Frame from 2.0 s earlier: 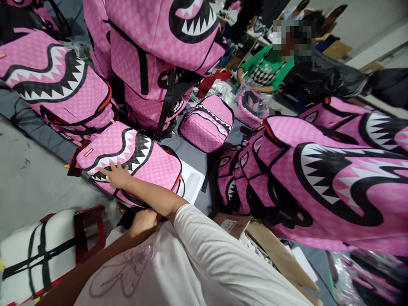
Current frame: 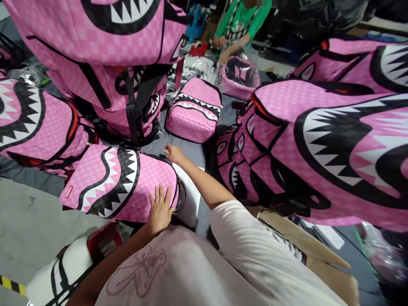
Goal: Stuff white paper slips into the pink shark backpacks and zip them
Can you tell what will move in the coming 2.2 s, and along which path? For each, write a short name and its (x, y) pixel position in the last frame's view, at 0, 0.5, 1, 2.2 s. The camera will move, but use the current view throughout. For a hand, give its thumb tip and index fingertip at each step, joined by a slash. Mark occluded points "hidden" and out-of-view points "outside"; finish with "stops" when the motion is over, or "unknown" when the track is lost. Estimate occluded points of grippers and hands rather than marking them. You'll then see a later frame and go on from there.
pink shark backpack: (121, 183) (163, 197) (133, 207) (55, 265)
left hand: (170, 206)/(169, 188) (159, 205)/(157, 171) (136, 199)/(124, 163) (35, 197)/(51, 201)
right hand: (164, 154)/(165, 154) (210, 174)/(193, 166) (177, 138)/(165, 138) (124, 207)/(124, 219)

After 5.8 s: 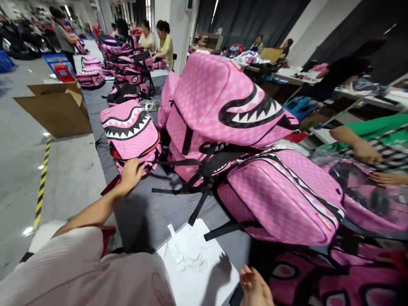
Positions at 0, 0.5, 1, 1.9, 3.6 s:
pink shark backpack: (129, 132) (128, 138) (123, 185) (144, 218) (146, 201)
left hand: (146, 168)/(146, 167) (118, 164)/(118, 166) (125, 269)/(132, 236) (167, 286)/(169, 264) (150, 258)/(146, 243)
right hand: (252, 272)/(252, 271) (166, 243)/(167, 239) (147, 254)/(146, 250) outside outside

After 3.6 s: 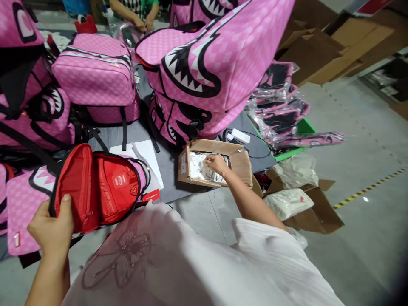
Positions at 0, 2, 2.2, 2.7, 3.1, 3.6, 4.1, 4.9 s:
pink shark backpack: (73, 196) (73, 204) (73, 206) (65, 213) (47, 216) (56, 212) (62, 208) (57, 209)
left hand: (72, 196)/(65, 198) (14, 217)/(21, 213) (20, 216)/(24, 213) (16, 217)/(23, 221) (12, 218)/(19, 220) (19, 215)/(25, 217) (23, 215)/(28, 215) (23, 215)/(28, 215)
right hand: (207, 161)/(207, 164) (151, 160)/(151, 163) (152, 161)/(154, 162) (159, 163)/(156, 158) (158, 165)/(151, 156) (158, 163)/(155, 163) (150, 163)/(149, 164) (153, 160)/(153, 162)

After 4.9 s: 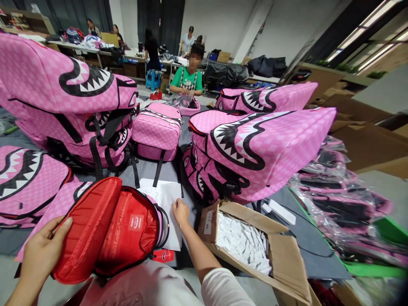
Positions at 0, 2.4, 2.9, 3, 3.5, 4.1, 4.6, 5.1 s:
pink shark backpack: (99, 228) (103, 221) (90, 220) (88, 224) (74, 227) (77, 223) (79, 219) (82, 218)
white tissue paper sheet: (166, 202) (191, 185) (161, 199) (159, 205) (148, 218) (145, 223) (143, 222) (144, 227)
left hand: (72, 221)/(70, 221) (64, 219)/(64, 217) (76, 214)/(78, 212) (77, 214)/(81, 212) (74, 215)/(79, 213) (70, 213)/(75, 211) stops
right hand: (175, 204)/(174, 206) (195, 188)/(190, 181) (143, 221)/(141, 207) (138, 222)/(138, 211) (124, 214)/(131, 205) (134, 212)/(133, 201) (124, 219)/(124, 205) (125, 220)/(129, 205)

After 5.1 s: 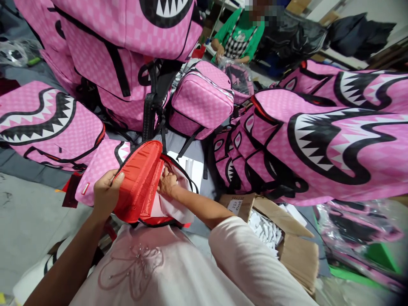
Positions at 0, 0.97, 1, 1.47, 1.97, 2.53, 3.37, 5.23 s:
white tissue paper sheet: (172, 197) (169, 194) (169, 195) (170, 195) (169, 195) (168, 195) (168, 190) hidden
left hand: (123, 174)/(125, 174) (121, 173)/(123, 172) (121, 173)/(123, 172) (124, 174)/(123, 173) (108, 169)/(104, 169) (129, 177)/(123, 164) (163, 191)/(171, 182) unknown
right hand: (156, 187)/(159, 174) (157, 195)/(154, 182) (158, 195)/(153, 182) (152, 196)/(147, 183) unknown

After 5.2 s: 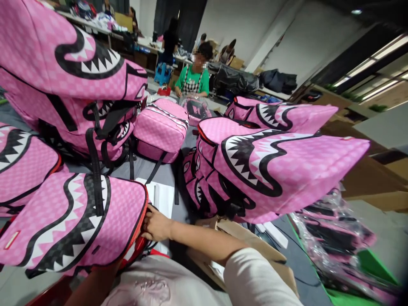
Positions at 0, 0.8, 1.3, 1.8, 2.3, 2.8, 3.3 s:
pink shark backpack: (80, 223) (81, 223) (87, 220) (82, 243) (90, 226) (91, 225) (88, 230)
right hand: (141, 235)/(146, 229) (143, 232)/(145, 228) (143, 230)/(136, 227) (145, 232)/(138, 228) (152, 205)/(150, 200) (145, 204)/(147, 200) (150, 203)/(148, 201)

